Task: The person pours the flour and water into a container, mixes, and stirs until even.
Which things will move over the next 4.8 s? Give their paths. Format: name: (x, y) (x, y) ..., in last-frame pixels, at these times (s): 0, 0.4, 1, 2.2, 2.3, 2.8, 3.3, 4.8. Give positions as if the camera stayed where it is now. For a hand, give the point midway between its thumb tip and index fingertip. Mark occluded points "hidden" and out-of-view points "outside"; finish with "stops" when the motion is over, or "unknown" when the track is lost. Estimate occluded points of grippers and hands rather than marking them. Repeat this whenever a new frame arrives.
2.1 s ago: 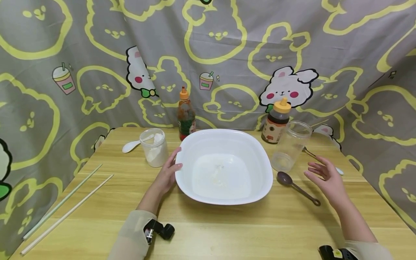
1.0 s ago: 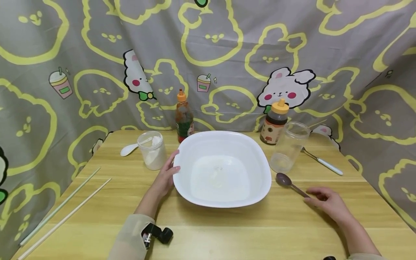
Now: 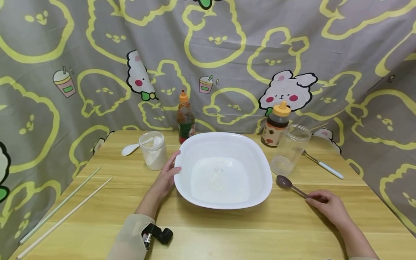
dark brown long-handled spoon: (296, 190) (296, 189) (296, 188) (269, 157) (259, 157) (238, 159) (225, 167) (232, 172)
right hand: (310, 199) (310, 197) (314, 195) (293, 162) (283, 160) (253, 157) (237, 161) (244, 167)

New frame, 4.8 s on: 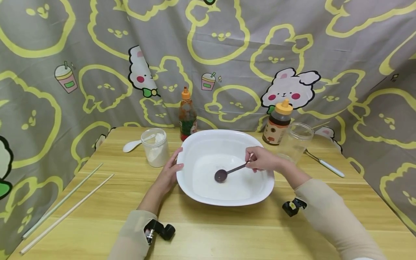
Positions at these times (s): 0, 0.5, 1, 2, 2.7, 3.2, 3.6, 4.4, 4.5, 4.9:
dark brown long-handled spoon: (234, 170) (228, 162) (238, 167) (239, 165) (237, 164) (225, 169) (241, 166) (232, 176) (236, 176) (243, 165)
right hand: (247, 165) (240, 161) (249, 164) (249, 165) (248, 163) (239, 169) (252, 165) (246, 174) (251, 174) (254, 164)

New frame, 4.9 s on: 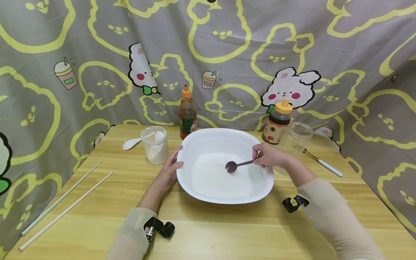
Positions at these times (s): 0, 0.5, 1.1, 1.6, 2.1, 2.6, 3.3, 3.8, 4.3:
dark brown long-handled spoon: (243, 164) (223, 170) (248, 166) (228, 169) (247, 164) (222, 167) (243, 161) (225, 173) (245, 162)
right hand: (254, 163) (236, 169) (259, 165) (241, 169) (256, 164) (236, 166) (253, 159) (240, 171) (256, 161)

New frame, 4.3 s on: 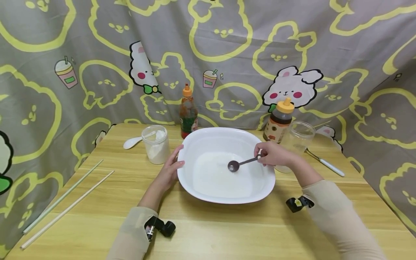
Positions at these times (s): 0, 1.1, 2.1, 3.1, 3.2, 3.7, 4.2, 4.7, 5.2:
dark brown long-handled spoon: (246, 162) (233, 158) (241, 162) (244, 166) (244, 161) (220, 166) (239, 166) (220, 165) (238, 168)
right hand: (257, 161) (243, 161) (253, 162) (256, 164) (254, 161) (233, 168) (249, 167) (232, 167) (250, 169)

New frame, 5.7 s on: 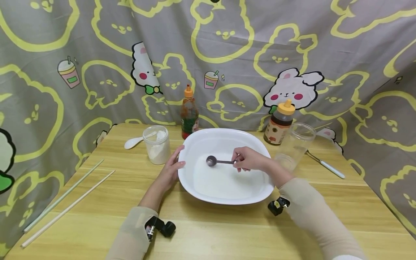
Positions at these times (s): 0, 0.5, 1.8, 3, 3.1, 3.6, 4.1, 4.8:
dark brown long-handled spoon: (224, 162) (239, 172) (249, 164) (242, 162) (235, 161) (231, 179) (244, 164) (231, 178)
right hand: (235, 165) (251, 173) (258, 165) (250, 164) (244, 164) (246, 177) (255, 166) (245, 178)

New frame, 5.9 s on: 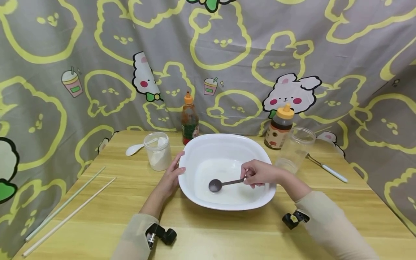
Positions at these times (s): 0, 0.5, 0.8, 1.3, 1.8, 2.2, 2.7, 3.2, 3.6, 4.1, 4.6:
dark brown long-handled spoon: (229, 183) (247, 170) (239, 166) (228, 180) (246, 168) (224, 170) (236, 179) (232, 163) (219, 178) (245, 175) (225, 170)
right hand: (244, 183) (258, 172) (249, 169) (242, 179) (256, 170) (237, 173) (250, 178) (242, 166) (233, 178) (256, 175) (237, 172)

